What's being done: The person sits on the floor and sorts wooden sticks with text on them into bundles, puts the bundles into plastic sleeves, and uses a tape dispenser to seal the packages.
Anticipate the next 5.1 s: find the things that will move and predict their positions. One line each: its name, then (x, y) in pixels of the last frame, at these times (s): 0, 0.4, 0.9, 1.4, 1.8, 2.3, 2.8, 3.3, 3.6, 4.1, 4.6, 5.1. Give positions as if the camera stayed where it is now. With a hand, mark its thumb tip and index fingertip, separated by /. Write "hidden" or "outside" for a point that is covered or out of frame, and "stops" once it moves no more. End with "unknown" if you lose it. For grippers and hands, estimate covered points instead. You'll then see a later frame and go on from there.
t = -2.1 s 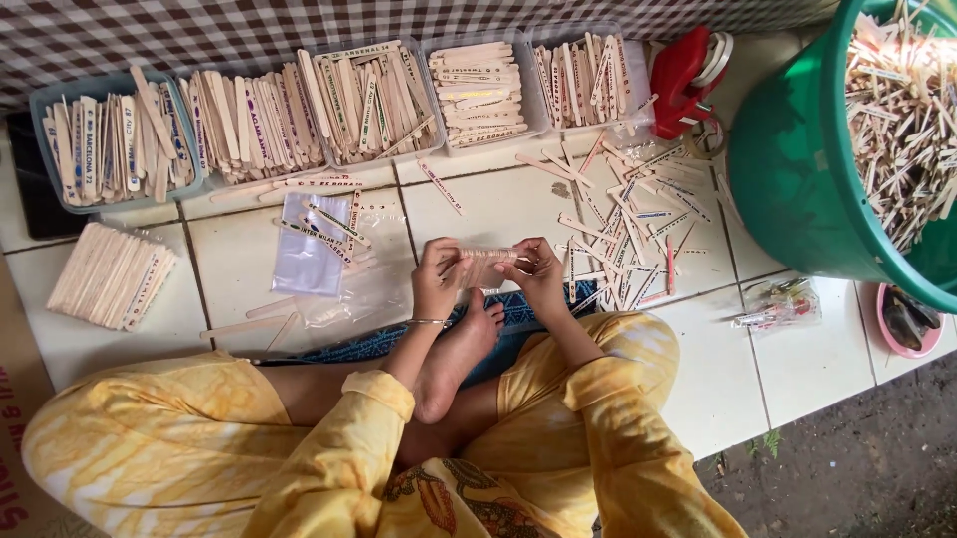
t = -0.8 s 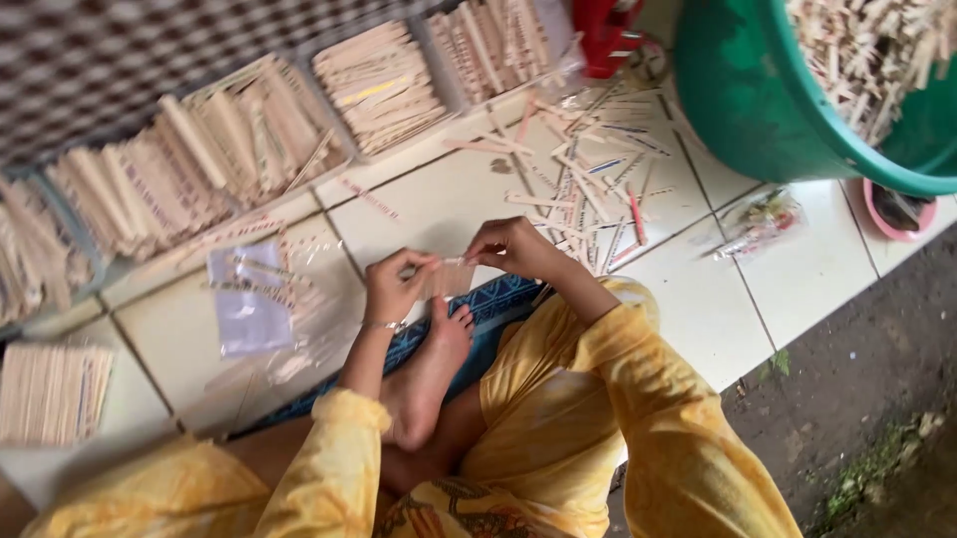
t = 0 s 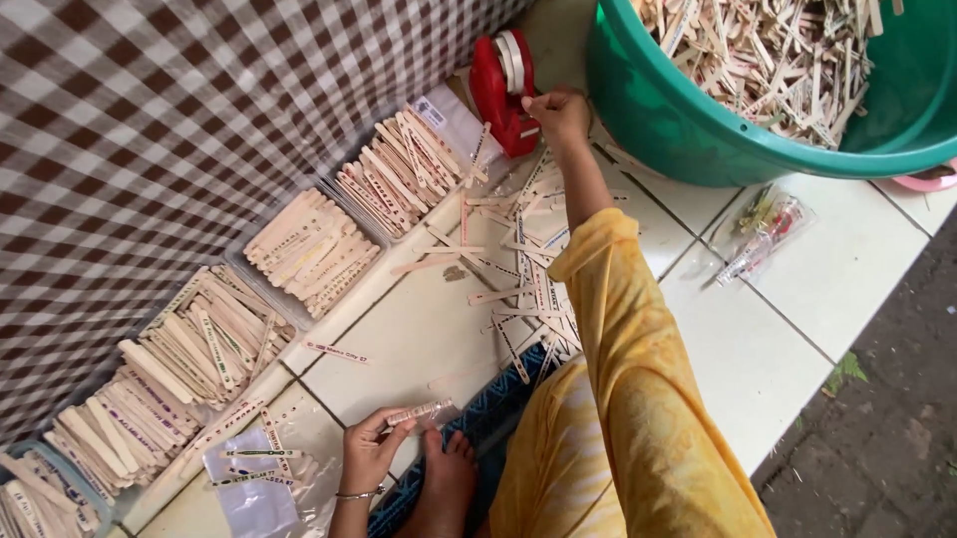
small plastic packet of wooden sticks: (417, 417) (424, 407) (397, 380) (330, 510) outside outside hidden hidden hidden hidden hidden hidden
stack of packaged wooden sticks: outside outside outside outside outside outside outside (403, 355) (419, 345) (407, 350) (407, 349) (413, 345)
left hand: (412, 424)/(411, 412) (397, 410)/(397, 403) (396, 389)/(386, 384) (336, 496)/(329, 492) outside outside outside (412, 385)/(363, 344) (418, 376)/(394, 334) (411, 375)/(390, 334) (413, 372)/(391, 332) (418, 370)/(396, 328)
right hand: (520, 98)/(526, 109) (540, 146)/(536, 148) (400, 376)/(410, 385) (351, 506)/(326, 508) outside outside (330, 526)/(314, 486) (419, 379)/(407, 324) (421, 372)/(411, 323) (542, 77)/(569, 52) (534, 78)/(551, 72) (547, 118)/(539, 122)

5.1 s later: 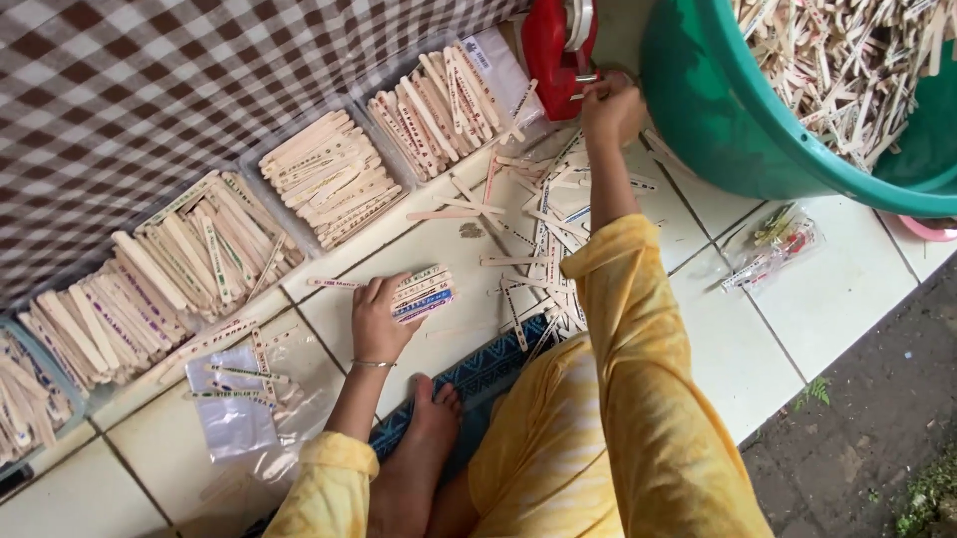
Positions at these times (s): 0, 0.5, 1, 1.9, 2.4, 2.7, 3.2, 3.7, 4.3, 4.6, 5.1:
stack of packaged wooden sticks: (420, 293) (427, 288) (429, 286) (420, 291) (437, 279) (436, 276) (433, 279) (436, 278) (434, 284) (431, 285) (422, 294)
left hand: (421, 319)/(408, 273) (427, 311)/(404, 273) (429, 312)/(413, 269) (428, 312)/(391, 260) (440, 308)/(425, 258) (438, 299)/(421, 253) (440, 306)/(411, 267) (436, 311)/(412, 264) (436, 317)/(410, 270) stops
right hand: (594, 92)/(586, 94) (447, 257)/(432, 239) (429, 302)/(439, 244) (444, 297)/(424, 267) (597, 50)/(615, 38) (569, 46)/(592, 21) (576, 86)/(579, 94) (597, 88)/(598, 90) (588, 90)/(602, 98) (607, 128)/(610, 133) (424, 288)/(411, 264)

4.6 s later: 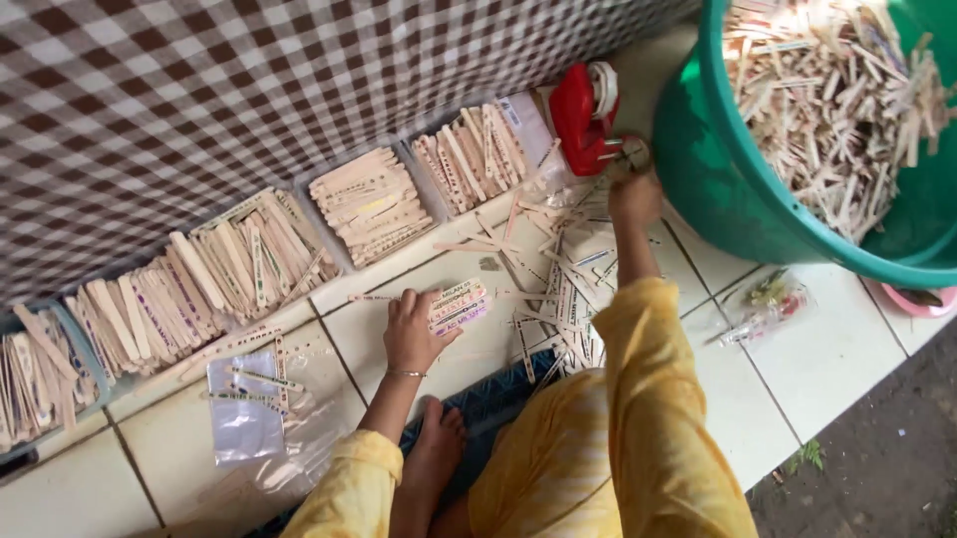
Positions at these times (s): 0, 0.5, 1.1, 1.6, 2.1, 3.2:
stack of packaged wooden sticks: (456, 306) (448, 314) (459, 314) (460, 313) (463, 311) outside
left hand: (456, 335)/(436, 292) (458, 340)/(436, 294) (459, 341)/(443, 297) (459, 341)/(443, 297) (457, 356)/(438, 303) outside
right hand: (624, 183)/(626, 188) (452, 307)/(441, 285) (462, 325)/(475, 291) (459, 328)/(485, 311) (457, 332)/(489, 324) (470, 378)/(472, 372)

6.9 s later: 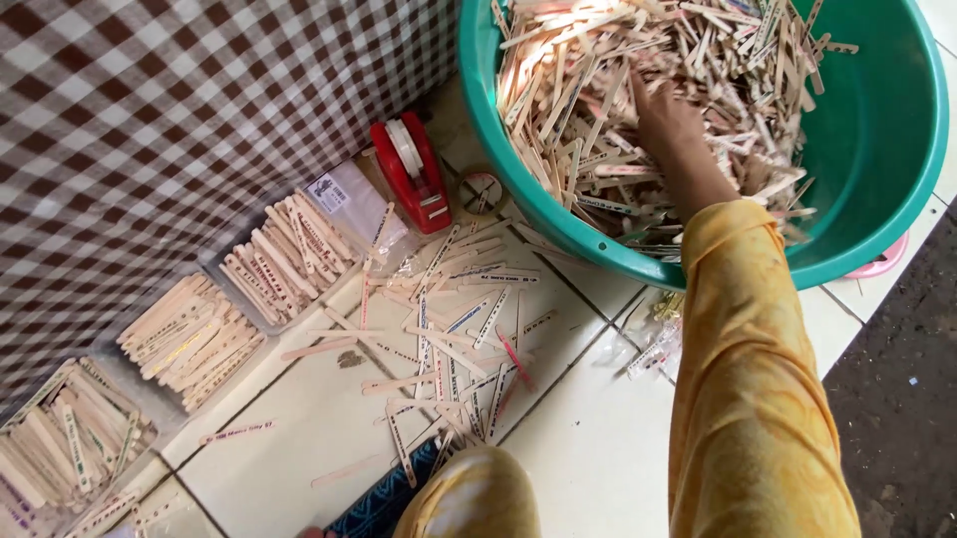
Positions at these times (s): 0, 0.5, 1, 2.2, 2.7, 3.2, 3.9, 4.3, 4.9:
large handful of loose wooden sticks: (673, 112) (736, 104) (711, 79) (462, 340) (436, 360) (408, 353) (381, 372) (361, 379) (352, 397)
right hand: (652, 123)/(630, 72) (719, 97)/(683, 49) (670, 97)/(618, 68) (492, 392)/(442, 345) (448, 378)/(470, 318) (380, 412)/(420, 316) (405, 434)/(382, 334) (395, 424)/(363, 338) outside

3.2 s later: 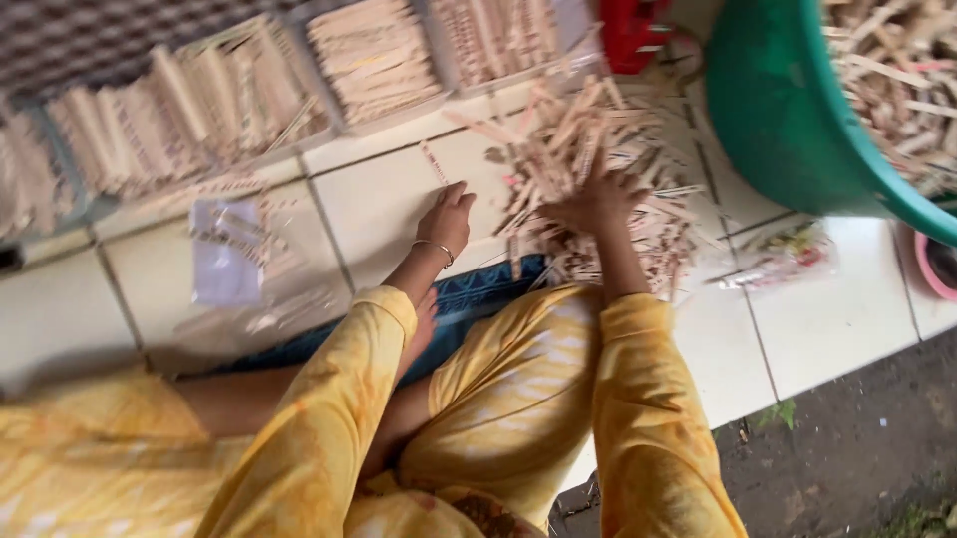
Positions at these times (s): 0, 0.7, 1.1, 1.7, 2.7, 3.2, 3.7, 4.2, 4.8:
pile of clear plastic sleeves: (227, 251) (227, 251) (227, 251) (129, 263) stops
large handful of loose wooden sticks: (591, 172) (552, 180) (543, 174) (535, 183) hidden hidden hidden hidden hidden
bunch of printed wooden sticks: hidden hidden hidden hidden (553, 161) (547, 148) (491, 194) (501, 177) (489, 190)
left hand: (465, 227)/(473, 203) (366, 243)/(387, 209) (384, 206)/(385, 202) (207, 261)/(165, 238) (341, 238)/(329, 213) (499, 250)/(462, 124) (505, 255)/(490, 163) (375, 251)/(355, 217) (494, 245)/(475, 159)
right hand: (535, 214)/(603, 149) (531, 249)/(554, 153) (531, 234)/(543, 145) (301, 294)/(301, 265) (552, 210)/(584, 150) (534, 192)/(547, 163) (476, 192)/(495, 180) (483, 221)/(495, 167) (457, 196)/(500, 167)

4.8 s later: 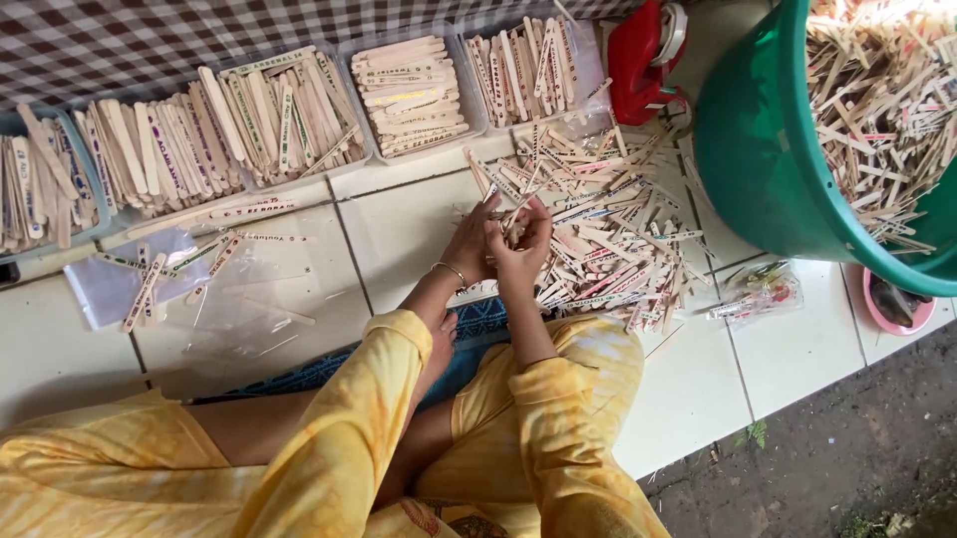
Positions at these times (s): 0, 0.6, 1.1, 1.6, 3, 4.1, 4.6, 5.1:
bunch of printed wooden sticks: (513, 221) (480, 215) (446, 206) (403, 186) (410, 223) (404, 319) (393, 351) (385, 366)
left hand: (511, 271)/(498, 191) (497, 232)/(493, 215) (476, 195)/(463, 196) (436, 190)/(401, 165) (442, 223)/(425, 207) (423, 305)/(410, 299) (411, 336)/(397, 332) (403, 344)/(386, 337)
right hand: (488, 226)/(529, 202) (630, 212)/(620, 208) (470, 218)/(469, 219) (447, 246)/(447, 223) (498, 262)/(499, 253) (421, 312)/(423, 294) (401, 345)/(410, 327) (397, 357)/(406, 336)

